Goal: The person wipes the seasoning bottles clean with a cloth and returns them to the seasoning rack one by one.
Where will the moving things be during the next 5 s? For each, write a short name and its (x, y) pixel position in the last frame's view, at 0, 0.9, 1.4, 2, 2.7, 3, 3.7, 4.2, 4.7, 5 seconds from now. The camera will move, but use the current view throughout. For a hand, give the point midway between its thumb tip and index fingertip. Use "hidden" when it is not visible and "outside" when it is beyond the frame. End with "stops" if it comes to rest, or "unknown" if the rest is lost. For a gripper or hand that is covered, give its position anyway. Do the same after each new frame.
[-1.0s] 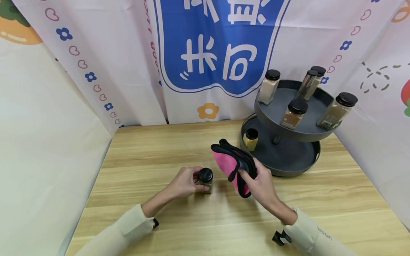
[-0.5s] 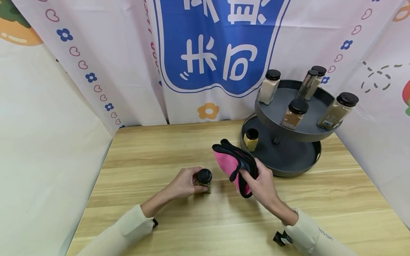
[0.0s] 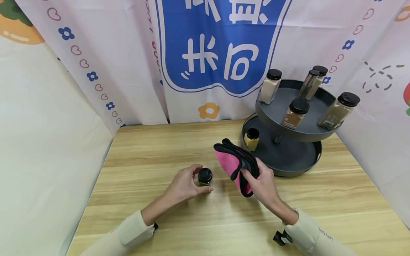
black-lidded glass jar of green herbs: (205, 178) (209, 179) (211, 178) (211, 174) (208, 171) stops
pink cloth with black trim: (236, 165) (235, 167) (233, 166) (227, 168) (224, 169) (223, 170) (222, 164) (224, 164) (223, 163) (222, 171)
right hand: (236, 166) (234, 168) (232, 169) (224, 169) (220, 169) (218, 169) (220, 166) (220, 166) (220, 165) (217, 169)

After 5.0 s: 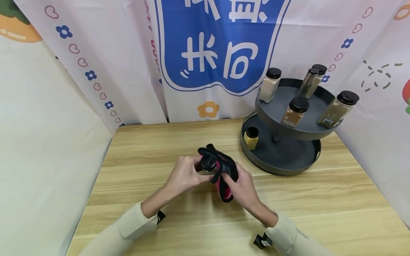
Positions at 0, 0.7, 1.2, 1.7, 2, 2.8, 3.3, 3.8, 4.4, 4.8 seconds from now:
black-lidded glass jar of green herbs: (208, 167) (208, 168) (208, 168) (208, 169) (209, 168) (207, 169) (206, 169) (204, 176) (203, 182) (202, 182)
left hand: (206, 170) (206, 172) (206, 173) (205, 174) (207, 173) (206, 174) (206, 175) (202, 181) (200, 185) (199, 183)
right hand: (217, 168) (219, 165) (218, 168) (219, 167) (217, 170) (220, 166) (218, 173) (226, 164) stops

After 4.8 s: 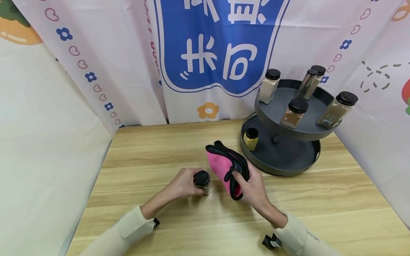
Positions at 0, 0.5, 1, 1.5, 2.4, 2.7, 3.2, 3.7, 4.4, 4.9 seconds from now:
black-lidded glass jar of green herbs: (202, 183) (203, 182) (206, 181) (206, 180) (206, 179) (208, 176) (209, 173) stops
left hand: (199, 184) (203, 181) (206, 182) (205, 181) (204, 181) (206, 178) (207, 175) (208, 172) stops
right hand: (228, 166) (229, 166) (229, 166) (229, 166) (227, 169) (223, 171) (221, 174) (221, 173) (221, 169) (221, 169)

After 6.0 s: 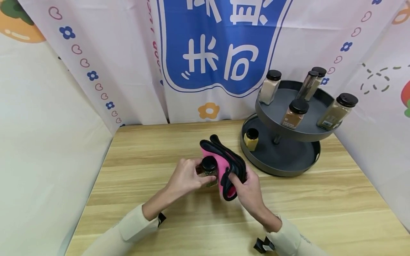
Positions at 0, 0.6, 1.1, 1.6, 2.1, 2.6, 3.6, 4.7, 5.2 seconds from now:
black-lidded glass jar of green herbs: (209, 171) (208, 170) (207, 170) (206, 172) (204, 179) (203, 182) (204, 182) (206, 171) (207, 159)
pink cloth with black trim: (226, 165) (224, 170) (224, 165) (227, 169) (229, 167) (229, 168) (230, 168) (232, 165) (235, 157)
left hand: (207, 172) (206, 171) (205, 170) (204, 174) (200, 182) (199, 185) (205, 181) (203, 171) (202, 159)
right hand: (223, 169) (220, 173) (221, 169) (224, 169) (229, 167) (228, 168) (230, 167) (232, 165) (236, 162)

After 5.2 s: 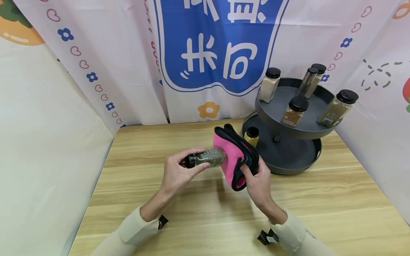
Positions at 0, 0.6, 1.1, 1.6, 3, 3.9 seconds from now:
pink cloth with black trim: (235, 156) (237, 151) (234, 150) (232, 148) (230, 147) (223, 159)
right hand: (236, 161) (237, 162) (233, 156) (232, 153) (229, 151) (220, 157)

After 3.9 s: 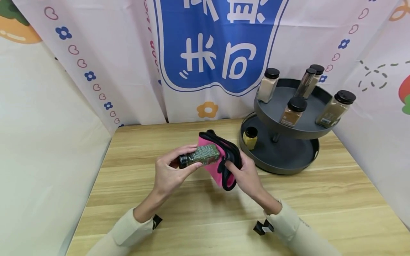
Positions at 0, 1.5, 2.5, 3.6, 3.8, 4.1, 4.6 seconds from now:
black-lidded glass jar of green herbs: (199, 156) (199, 183) (203, 197) (201, 196) (201, 196) (202, 193) (209, 183)
pink cloth with black trim: (222, 159) (210, 122) (208, 139) stops
left hand: (193, 158) (198, 185) (202, 199) (200, 196) (200, 197) (201, 196) (207, 186)
right hand: (219, 157) (210, 122) (199, 145) (196, 155) (198, 156) (205, 157) (228, 167)

